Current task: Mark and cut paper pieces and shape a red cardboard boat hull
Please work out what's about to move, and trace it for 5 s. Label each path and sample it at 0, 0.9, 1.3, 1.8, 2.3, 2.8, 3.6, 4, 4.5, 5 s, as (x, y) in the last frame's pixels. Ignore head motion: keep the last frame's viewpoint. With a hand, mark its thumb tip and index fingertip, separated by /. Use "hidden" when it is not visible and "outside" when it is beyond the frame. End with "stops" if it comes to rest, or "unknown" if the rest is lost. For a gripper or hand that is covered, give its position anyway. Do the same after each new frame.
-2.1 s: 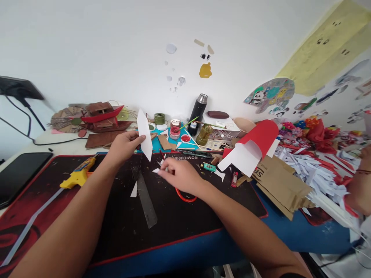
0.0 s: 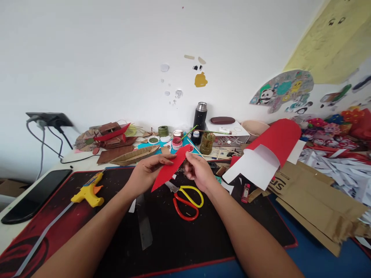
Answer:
red corrugated paper piece with white back: (170, 168) (172, 169) (171, 174) (173, 175) (171, 177) (169, 179) (176, 178) (176, 178) (175, 174) (175, 179)
brown cardboard boat hull: (134, 155) (134, 155) (134, 155) (136, 157) (142, 153) (171, 158) (175, 170) (177, 177) (179, 176) (180, 181)
left hand: (173, 167)/(172, 166) (174, 174)/(169, 177) (139, 146)/(138, 144) (135, 159)/(135, 157) (141, 154)/(141, 150) (167, 167)/(169, 164) (181, 179)/(183, 164) (181, 182)/(183, 167) (179, 180)/(180, 165) (180, 188)/(183, 170)
right hand: (184, 151)/(187, 162) (182, 153)/(187, 164) (182, 153)/(189, 164) (182, 154)/(188, 164) (180, 155)/(185, 165) (177, 157)/(182, 167) (180, 154)/(183, 164) (181, 153)/(184, 164) (184, 151)/(183, 155) (184, 151)/(179, 155)

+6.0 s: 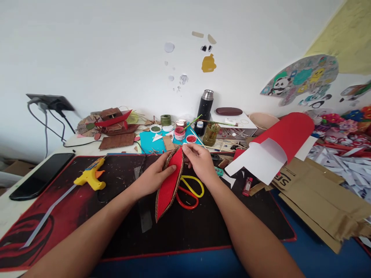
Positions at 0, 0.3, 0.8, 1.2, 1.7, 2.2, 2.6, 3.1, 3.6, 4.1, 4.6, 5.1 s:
red corrugated paper piece with white back: (169, 184) (167, 185) (170, 194) (170, 193) (170, 192) (169, 191) (169, 191) (168, 192) (168, 195) (176, 197) (170, 186) (176, 177)
brown cardboard boat hull: (169, 185) (168, 185) (170, 195) (170, 194) (170, 193) (169, 191) (169, 192) (169, 193) (169, 196) (176, 198) (170, 186) (176, 178)
left hand: (179, 164)/(178, 149) (179, 165)/(180, 150) (180, 164)/(184, 153) (180, 164)/(183, 154) (177, 163)/(181, 154) (178, 163)/(181, 153) (178, 164)/(181, 151) (178, 165)/(181, 151) (181, 170)/(182, 151) (179, 174)/(181, 154) (176, 161)/(173, 146) (178, 184)/(181, 157)
right hand: (180, 146)/(180, 150) (180, 146)/(181, 150) (176, 152)/(178, 157) (175, 153)/(178, 158) (174, 153)/(176, 158) (175, 157)/(175, 157) (174, 155)/(176, 157) (176, 154)/(178, 158) (176, 155)/(179, 159) (176, 156)/(178, 161) (170, 158)/(172, 161) (179, 152)/(181, 157)

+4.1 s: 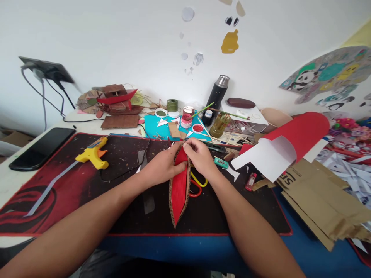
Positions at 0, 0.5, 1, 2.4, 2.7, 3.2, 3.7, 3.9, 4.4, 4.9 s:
red corrugated paper piece with white back: (180, 185) (175, 173) (181, 165) (180, 151) (180, 149) (179, 155) (181, 158) (180, 156) (177, 157) (175, 151)
brown cardboard boat hull: (180, 185) (175, 173) (181, 166) (180, 153) (180, 151) (179, 155) (181, 158) (180, 157) (177, 157) (174, 152)
left hand: (185, 163)/(188, 143) (183, 149)/(181, 134) (184, 172)/(187, 146) (182, 164)/(187, 143) (183, 160)/(186, 143) (179, 155)/(184, 142) (181, 160)/(186, 144) (182, 157)/(187, 143) (181, 153)/(183, 140) (181, 150)/(182, 139)
right hand: (183, 144)/(185, 149) (178, 145)/(178, 148) (187, 140)/(188, 146) (182, 146)/(180, 138) (181, 149)/(179, 139) (179, 145)/(180, 140) (182, 143)/(183, 139) (184, 140)/(184, 139) (183, 140)/(185, 140) (188, 134)/(190, 135)

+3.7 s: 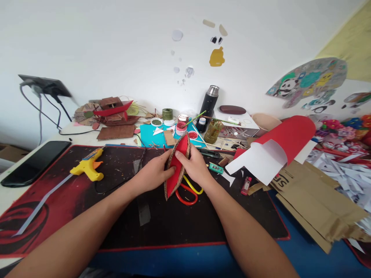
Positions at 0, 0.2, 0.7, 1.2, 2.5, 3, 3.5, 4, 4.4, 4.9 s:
red corrugated paper piece with white back: (176, 165) (175, 164) (172, 164) (170, 159) (180, 151) (181, 150) (182, 149) stops
brown cardboard boat hull: (176, 166) (175, 164) (172, 164) (169, 160) (178, 151) (180, 150) (181, 149) stops
left hand: (176, 167)/(181, 151) (177, 165)/(181, 150) (176, 161)/(178, 148) (175, 158)/(176, 147) (173, 186)/(175, 145) (174, 184)/(181, 148) (174, 182)/(182, 149) (173, 174)/(183, 156) (174, 175)/(181, 165) (175, 177)/(181, 166)
right hand: (176, 151)/(178, 147) (178, 148)/(179, 147) (177, 148)/(179, 148) (181, 142)/(184, 142) (186, 138)/(189, 149) (188, 137)/(191, 147) (189, 136)/(192, 147) (194, 133)/(196, 146) (192, 134)/(194, 147) (190, 136)/(192, 146)

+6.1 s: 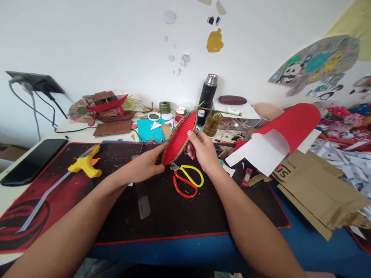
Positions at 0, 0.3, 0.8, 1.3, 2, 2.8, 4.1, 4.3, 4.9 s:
red corrugated paper piece with white back: (179, 139) (182, 138) (185, 133) (180, 130) (178, 129) (178, 133) (167, 168) (166, 169) (161, 173)
brown cardboard boat hull: (179, 139) (182, 138) (185, 134) (180, 131) (178, 130) (178, 134) (166, 169) (165, 170) (161, 173)
left hand: (168, 167)/(179, 149) (168, 167)/(181, 151) (168, 162)/(177, 145) (163, 147)/(165, 132) (155, 138)/(162, 127) (155, 139)/(161, 131) (161, 138)/(161, 136) (161, 139)/(162, 138) (161, 141)/(159, 142)
right hand: (186, 128)/(190, 138) (188, 127)/(191, 137) (192, 124)/(194, 138) (191, 126)/(194, 140) (190, 127)/(192, 140) (194, 125)/(193, 133) (172, 148)/(170, 158) (169, 151)/(168, 159) (164, 157)/(169, 164)

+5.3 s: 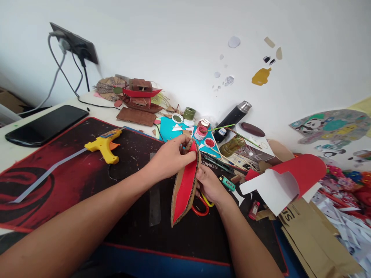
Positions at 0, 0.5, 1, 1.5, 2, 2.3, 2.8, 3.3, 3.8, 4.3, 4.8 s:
red corrugated paper piece with white back: (185, 184) (194, 186) (195, 186) (190, 187) (191, 188) (195, 185) (190, 172) (195, 164) stops
brown cardboard boat hull: (185, 185) (192, 186) (194, 187) (189, 188) (190, 188) (194, 186) (189, 173) (196, 166) (192, 164) stops
left hand: (193, 153)/(193, 152) (194, 153)/(199, 152) (191, 155)/(197, 151) (197, 150)/(192, 152) (200, 156)/(197, 151) (201, 168)/(202, 149) (197, 158)/(195, 145) (199, 176)/(202, 151) (192, 172)/(199, 160) (194, 170)/(199, 162) (196, 171)/(200, 158)
right hand: (196, 170)/(190, 176) (203, 166)/(189, 172) (203, 164)/(188, 168) (198, 168)/(186, 173) (201, 165)/(186, 170) (208, 160)/(187, 162) (200, 163)/(193, 173) (208, 154)/(202, 167) stops

